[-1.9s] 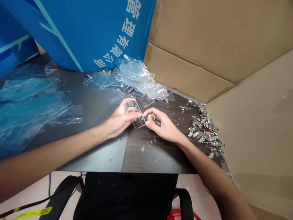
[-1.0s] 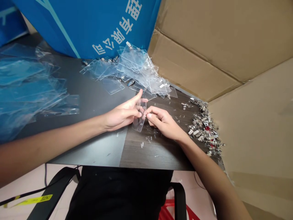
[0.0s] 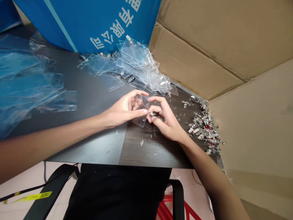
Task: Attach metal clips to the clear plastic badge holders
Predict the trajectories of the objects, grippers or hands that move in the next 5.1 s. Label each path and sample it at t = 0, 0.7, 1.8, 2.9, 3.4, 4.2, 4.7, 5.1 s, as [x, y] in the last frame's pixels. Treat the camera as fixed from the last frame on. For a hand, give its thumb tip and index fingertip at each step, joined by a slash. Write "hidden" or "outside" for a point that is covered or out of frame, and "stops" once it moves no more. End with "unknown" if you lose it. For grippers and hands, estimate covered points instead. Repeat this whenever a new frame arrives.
clear plastic badge holder: [140, 111] [139, 107] [129, 42] hidden hidden hidden hidden hidden
small metal clip: [152, 114] [147, 108] hidden hidden hidden hidden hidden hidden
clear plastic badge holder: [65, 101] [65, 101] hidden [59, 98] [81, 94] [153, 106] [147, 111] [149, 115]
small metal clip: hidden hidden hidden hidden hidden [165, 105] [161, 112] [159, 111]
left hand: [150, 112]/[149, 97] [148, 110]/[144, 97] [136, 43]/[129, 27] [68, 102]/[73, 93] [82, 96]/[87, 96] [151, 102]/[148, 96] [145, 105]/[143, 101] [152, 115]/[139, 106]
right hand: [151, 119]/[149, 103] [148, 114]/[143, 102] [155, 101]/[154, 91] [184, 104]/[180, 100] [183, 101]/[178, 95] [154, 102]/[153, 105] [150, 107]/[151, 116] [149, 111]/[151, 122]

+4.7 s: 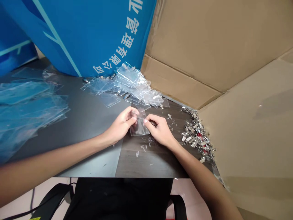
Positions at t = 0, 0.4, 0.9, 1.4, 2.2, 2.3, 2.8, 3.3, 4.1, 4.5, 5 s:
clear plastic badge holder: [139, 124] [140, 127] [138, 127] [138, 122] [138, 123] [138, 123] [137, 122] [137, 124] [134, 122] stops
small metal clip: [153, 123] [152, 123] [150, 122] [147, 122] [146, 120] [143, 122] [144, 120] [141, 124] [142, 122] stops
left hand: [140, 118]/[137, 115] [145, 127]/[134, 119] [138, 131]/[143, 107] [135, 121]/[134, 104] [136, 122]/[137, 113] [136, 122]/[137, 113] [136, 121]/[136, 110] [138, 123]/[136, 111] [141, 121]/[138, 110] [143, 122]/[136, 106] [144, 122]/[136, 106]
right hand: [143, 120]/[145, 128] [142, 124]/[145, 133] [140, 129]/[144, 138] [143, 121]/[141, 116] [144, 119]/[142, 116] [142, 122]/[141, 117] [141, 119]/[144, 122] [138, 124]/[141, 125] [140, 124]/[141, 127] [138, 127]/[141, 126] [140, 121]/[142, 126]

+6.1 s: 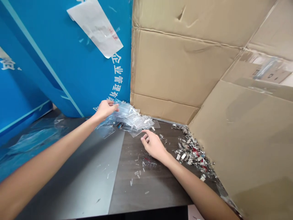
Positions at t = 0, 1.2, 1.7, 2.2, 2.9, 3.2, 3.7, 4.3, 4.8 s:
clear plastic badge holder: hidden hidden [59, 135] [75, 123] [131, 149] [131, 146] [131, 151] [130, 152] [131, 147]
left hand: [120, 105]/[118, 104] [69, 134]/[65, 130] [65, 131]/[62, 132] [66, 111]/[71, 111] [129, 145]/[132, 134] [131, 144]/[129, 132] [128, 143]/[129, 137] [134, 152]/[132, 137] [127, 143]/[128, 151]
right hand: [143, 138]/[140, 132] [179, 135]/[179, 130] [181, 134]/[179, 130] [177, 128]/[172, 122] [138, 140]/[136, 139] [136, 141]/[136, 144] [133, 143]/[138, 149] [134, 141]/[137, 148] [139, 144]/[138, 145]

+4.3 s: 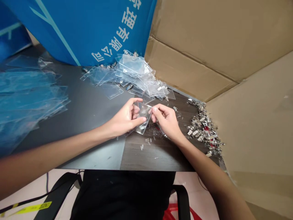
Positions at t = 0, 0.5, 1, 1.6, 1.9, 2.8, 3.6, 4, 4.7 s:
clear plastic badge holder: [141, 118] [145, 114] [144, 116] [137, 115] [137, 114] [140, 113] [141, 110] [140, 110] [141, 108]
small metal clip: [164, 114] [165, 113] [161, 119] [153, 115] [146, 115] [145, 117] [145, 116] [145, 115] [149, 116]
left hand: [147, 120]/[143, 102] [142, 108]/[141, 117] [151, 120]/[141, 112] [139, 110]/[135, 104] [140, 114]/[137, 103] [143, 118]/[138, 103] [143, 116]/[138, 102] [143, 115]/[138, 103] [146, 115]/[136, 101]
right hand: [150, 106]/[151, 116] [154, 111]/[152, 112] [147, 117]/[154, 111] [146, 120]/[142, 111] [144, 113]/[144, 116] [144, 116]/[147, 120] [144, 115]/[146, 119] [142, 117]/[146, 120] [143, 121]/[142, 119]

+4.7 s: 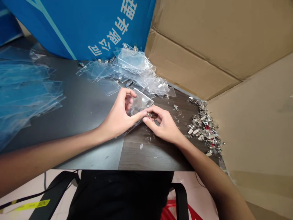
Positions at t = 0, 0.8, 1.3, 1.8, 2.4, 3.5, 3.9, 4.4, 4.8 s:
clear plastic badge holder: [140, 106] [139, 110] [140, 108] [136, 109] [134, 107] [132, 43] [131, 55] stops
small metal clip: [149, 114] [148, 114] [146, 115] [131, 99] [131, 101] hidden hidden hidden hidden
clear plastic badge holder: [132, 126] [132, 126] [132, 126] [132, 126] [132, 126] [132, 126] [132, 126] [133, 117] [135, 114]
left hand: [145, 113]/[135, 98] [147, 112]/[132, 99] [145, 113]/[133, 98] [140, 101]/[135, 103] [142, 97]/[134, 100] [128, 41]/[127, 39] [125, 47]/[116, 38] [130, 126]/[134, 112] [133, 121]/[133, 110]
right hand: [143, 119]/[141, 117] [142, 120]/[138, 117] [145, 115]/[140, 119] [146, 114]/[136, 103] [147, 110]/[138, 104] [153, 106]/[149, 101] [181, 97]/[180, 96] [192, 106]/[189, 103] [193, 106]/[193, 104]

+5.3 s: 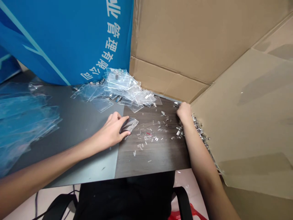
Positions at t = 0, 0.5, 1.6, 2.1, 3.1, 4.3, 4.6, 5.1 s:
small metal clip: hidden hidden hidden [145, 118] [135, 124] [139, 124] stops
left hand: [130, 131]/[129, 119] [130, 130]/[132, 124] [136, 121]/[129, 120] [134, 122]/[125, 122] [132, 122]/[134, 113] [135, 123]/[130, 114] [134, 123]/[129, 114] [128, 116]/[129, 116]

